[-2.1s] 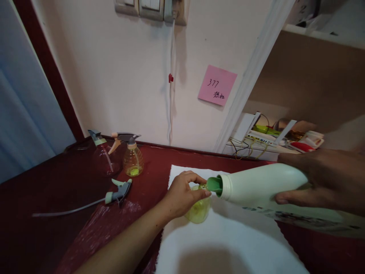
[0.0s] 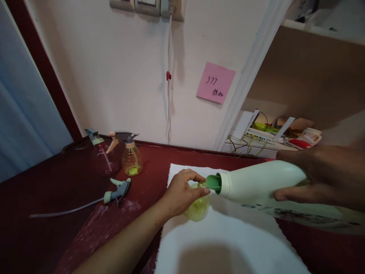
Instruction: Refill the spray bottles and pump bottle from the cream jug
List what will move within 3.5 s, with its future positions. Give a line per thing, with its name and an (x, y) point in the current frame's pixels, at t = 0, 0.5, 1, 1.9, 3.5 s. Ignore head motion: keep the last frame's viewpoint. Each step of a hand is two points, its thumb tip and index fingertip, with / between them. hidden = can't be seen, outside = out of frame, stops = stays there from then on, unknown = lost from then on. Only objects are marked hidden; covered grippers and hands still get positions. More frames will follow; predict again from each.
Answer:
cream detergent jug with green spout: (273, 190) (272, 189) (273, 189) (273, 190) (356, 273)
round yellow-green spray bottle body: (197, 206) (197, 207) (197, 206) (197, 207) (224, 211)
left hand: (210, 190)/(207, 184) (210, 191)/(207, 184) (210, 191)/(207, 184) (210, 191)/(207, 184) (196, 177)/(190, 175)
right hand: (274, 193)/(289, 181) (275, 193)/(288, 178) (272, 191)/(288, 181) (272, 190)/(289, 179) (364, 263)/(329, 235)

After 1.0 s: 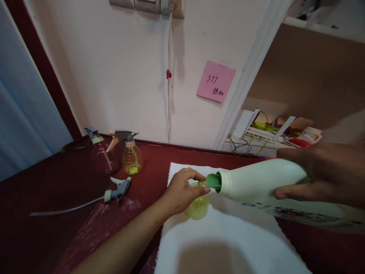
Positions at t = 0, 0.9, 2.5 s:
cream detergent jug with green spout: (273, 187) (272, 188) (355, 269)
round yellow-green spray bottle body: (197, 205) (196, 205) (224, 209)
left hand: (210, 189)/(207, 183) (210, 189)/(207, 183) (196, 176)/(190, 174)
right hand: (272, 189)/(288, 179) (272, 189)/(288, 178) (362, 260)/(329, 232)

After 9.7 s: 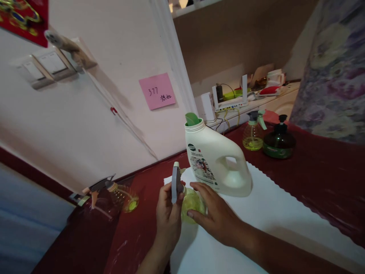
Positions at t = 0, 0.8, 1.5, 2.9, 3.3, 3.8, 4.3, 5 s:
round yellow-green spray bottle body: (193, 206) (183, 216) stops
grey spray head with mint trigger and dip tube: (177, 183) (179, 191) stops
left hand: (180, 192)/(178, 186) (190, 200)/(182, 187) (189, 199)/(184, 190) (188, 196)/(184, 189) stops
right hand: (192, 208)/(190, 185) (180, 185)/(172, 185) (183, 189)/(176, 185) stops

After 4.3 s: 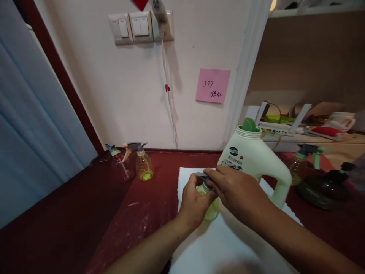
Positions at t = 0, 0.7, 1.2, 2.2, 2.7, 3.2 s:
grey spray head with mint trigger and dip tube: (206, 180) (206, 180) (206, 179) (206, 180) (207, 180) (213, 179)
left hand: (217, 189)/(209, 180) (218, 189)/(211, 182) (216, 191)/(215, 182) (220, 192)/(209, 181) (211, 189)/(213, 184) (206, 183)/(212, 182)
right hand: (212, 181)/(205, 176) (213, 181)/(205, 175) (212, 180)/(206, 175) (212, 181)/(206, 175) (211, 181)/(205, 173) (244, 209)/(244, 207)

